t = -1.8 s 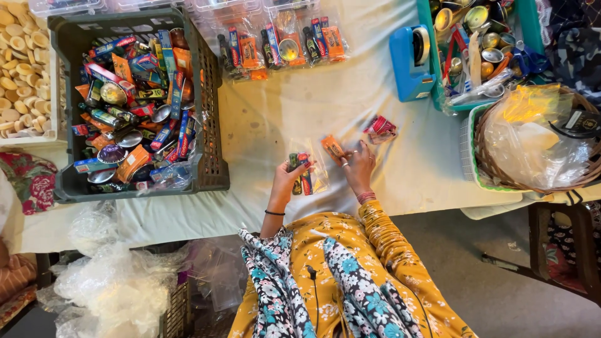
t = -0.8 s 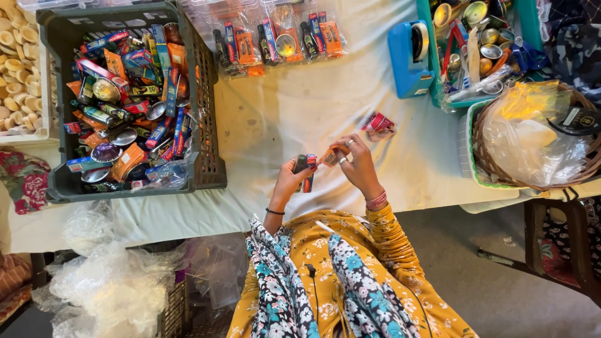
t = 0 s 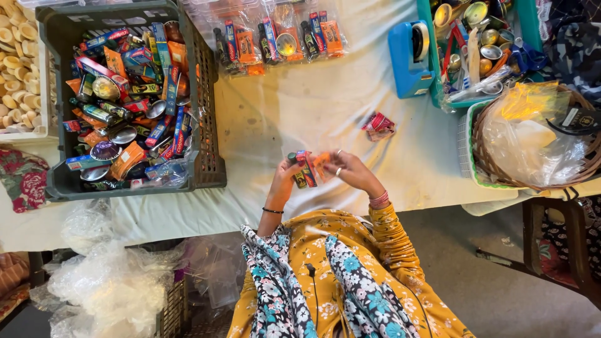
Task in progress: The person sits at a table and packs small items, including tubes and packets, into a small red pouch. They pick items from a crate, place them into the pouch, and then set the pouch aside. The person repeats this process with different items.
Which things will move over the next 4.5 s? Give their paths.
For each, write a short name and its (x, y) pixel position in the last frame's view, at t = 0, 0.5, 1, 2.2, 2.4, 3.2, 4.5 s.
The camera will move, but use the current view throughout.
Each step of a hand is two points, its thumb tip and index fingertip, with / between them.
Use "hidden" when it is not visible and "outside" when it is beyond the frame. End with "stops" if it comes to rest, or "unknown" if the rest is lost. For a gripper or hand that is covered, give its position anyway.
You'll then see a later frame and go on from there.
clear plastic bag with small bottle and toothpaste: (308, 169) (303, 164) (306, 161) (317, 157) stops
left hand: (302, 164)/(308, 154) (278, 151)/(296, 144) (288, 154)/(298, 144) (311, 170)/(303, 161) (311, 170)/(301, 160) (293, 171)/(296, 167) (313, 168)/(300, 162)
right hand: (326, 167)/(323, 158) (330, 169)/(324, 164) (330, 167)/(325, 162) (338, 163)/(337, 162) (338, 164)/(339, 163) (347, 166)/(345, 165) (359, 170)/(353, 169)

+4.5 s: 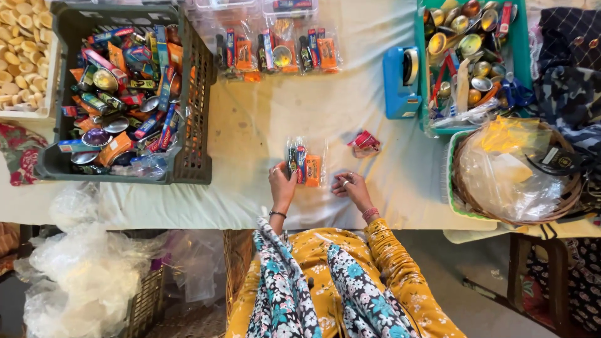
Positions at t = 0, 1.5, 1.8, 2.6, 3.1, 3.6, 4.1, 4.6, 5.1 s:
clear plastic bag with small bottle and toothpaste: (305, 165) (262, 85) (239, 41) (236, 51) stops
small orange packet: (314, 170) (275, 87) (249, 44) (249, 52) stops
small blue toothpaste box: hidden hidden hidden hidden hidden hidden hidden (133, 85) (157, 95)
left hand: (295, 171)/(283, 163) (240, 89)/(240, 90) (220, 43)/(217, 45) (286, 156)/(275, 136) (187, 78)/(183, 74) (171, 92)/(152, 79) (168, 93)/(147, 77) (145, 83)/(129, 86) (169, 100)/(150, 92)
right hand: (341, 178)/(336, 177) (291, 96)/(293, 98) (263, 53)/(264, 55) (332, 168)/(328, 171) (336, 174)/(332, 174) (334, 179)/(329, 178) stops

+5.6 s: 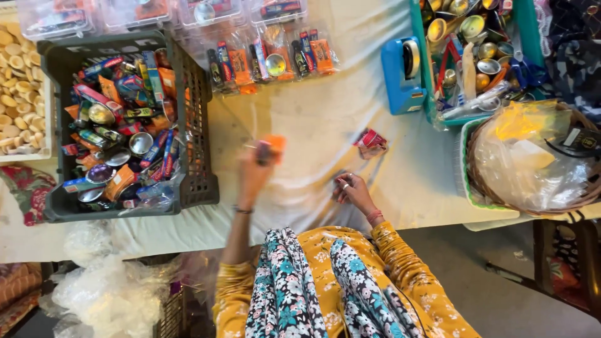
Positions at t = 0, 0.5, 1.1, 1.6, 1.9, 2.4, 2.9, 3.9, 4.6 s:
small orange packet: (274, 148) (310, 164) (309, 168) (310, 169) (308, 173) (306, 164) stops
small blue toothpaste box: (262, 152) (302, 170) (292, 175) (292, 165) (291, 165) (288, 176) (289, 175) (301, 162) (301, 162)
left hand: (276, 154)/(271, 147) (307, 177)/(307, 162) (298, 176)/(282, 164) (323, 178)/(311, 156) (323, 183)/(314, 156) (307, 188)/(287, 165) (308, 187)/(288, 164) (151, 110)/(124, 97) (132, 128)/(121, 125)
right hand: (339, 179)/(336, 179) (341, 179)/(337, 179) (341, 180)/(337, 180) (340, 179)/(336, 180) (341, 179)/(337, 180) (346, 169)/(345, 168) (364, 160)/(366, 148) (365, 171)/(365, 155) (362, 171)/(363, 155)

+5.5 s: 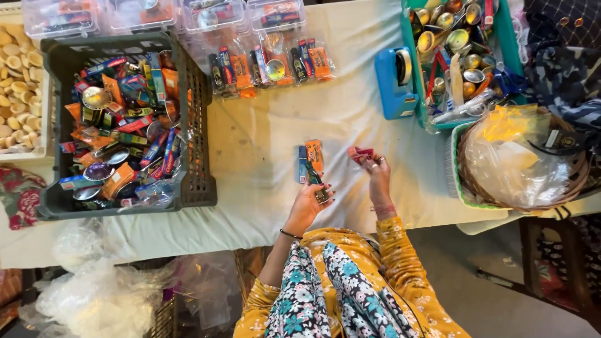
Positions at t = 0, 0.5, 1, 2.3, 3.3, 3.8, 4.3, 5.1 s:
red patterned cloth: (362, 155) (344, 168) (343, 166) (342, 123) (359, 135) (359, 135) (348, 139) (337, 141)
small dark green bottle: (316, 184) (317, 180) (321, 176) (333, 139) (313, 125) (332, 137) (317, 141) (299, 136)
left hand: (318, 186)/(321, 176) (333, 183)/(325, 178) (329, 188)/(323, 175) (336, 154)/(332, 127) (305, 128)/(311, 121) (339, 147)/(332, 140) (335, 148)/(328, 148) (317, 139)/(310, 143)
right hand: (369, 158)/(368, 154) (352, 166)/(348, 162) (356, 168)/(348, 167) (345, 123)/(355, 112) (370, 115)/(367, 112) (373, 122)/(362, 116) (363, 125)/(347, 118) (360, 133)/(354, 125)

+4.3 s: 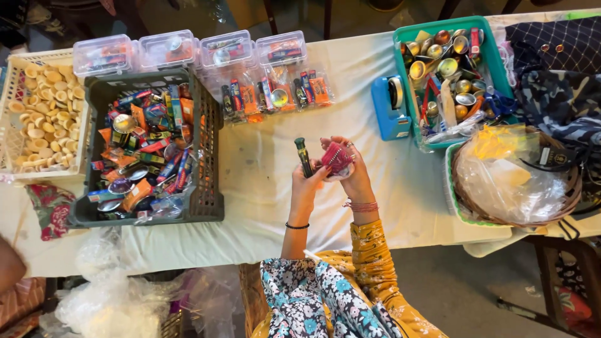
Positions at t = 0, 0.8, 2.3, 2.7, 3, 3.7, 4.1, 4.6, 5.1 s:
red patterned cloth: (338, 160) (328, 162) (334, 137) (339, 153) (337, 145) (337, 138) (331, 135) stops
small dark green bottle: (305, 160) (288, 152) (302, 139) (288, 143) (304, 139) (326, 133) (330, 135) (338, 135) (341, 140)
left hand: (325, 167)/(319, 167) (308, 158)/(301, 162) (322, 147)/(319, 145) (316, 152)/(304, 150) (324, 148)/(318, 148) (331, 149)/(323, 141) (338, 153)/(333, 145) (344, 159)/(333, 160) (341, 161)/(338, 165)
right hand: (348, 145)/(334, 140) (348, 154)/(343, 147) (344, 152)/(340, 143) (362, 152)/(346, 154) (358, 142)/(342, 138) (343, 134)/(339, 130) (336, 132)/(337, 119) (341, 129)/(340, 119) (347, 127)/(341, 123)

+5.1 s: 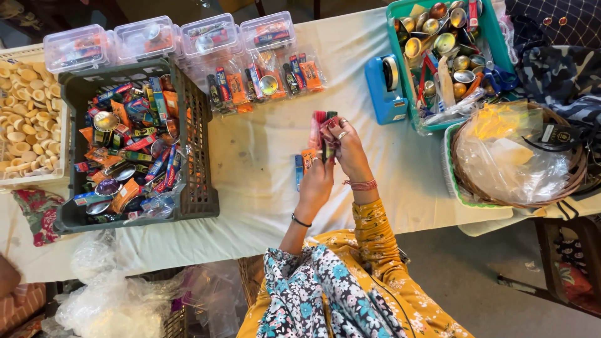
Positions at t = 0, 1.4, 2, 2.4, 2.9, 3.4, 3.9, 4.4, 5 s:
red patterned cloth: (322, 131) (315, 132) (319, 130) (331, 132) (307, 132) (334, 131) (315, 129) (309, 133) (322, 129)
small dark green bottle: (330, 136) (320, 125) (325, 129) (335, 152) (309, 118) (335, 149) (323, 136) (320, 128) (329, 136)
left hand: (330, 159)/(328, 163) (320, 150)/(322, 156) (318, 153)/(329, 162) (334, 170)/(326, 171) (315, 144)/(322, 147) (334, 171)/(334, 177) (326, 161)/(321, 164) (319, 154)/(328, 161) (318, 159)/(333, 169)
right hand: (335, 123)/(329, 119) (324, 129)/(318, 123) (335, 122)/(320, 123) (340, 123)/(330, 117) (324, 134)/(316, 133) (346, 118)/(328, 109) (331, 131)/(325, 120) (331, 130)/(321, 121) (340, 119)/(321, 118)

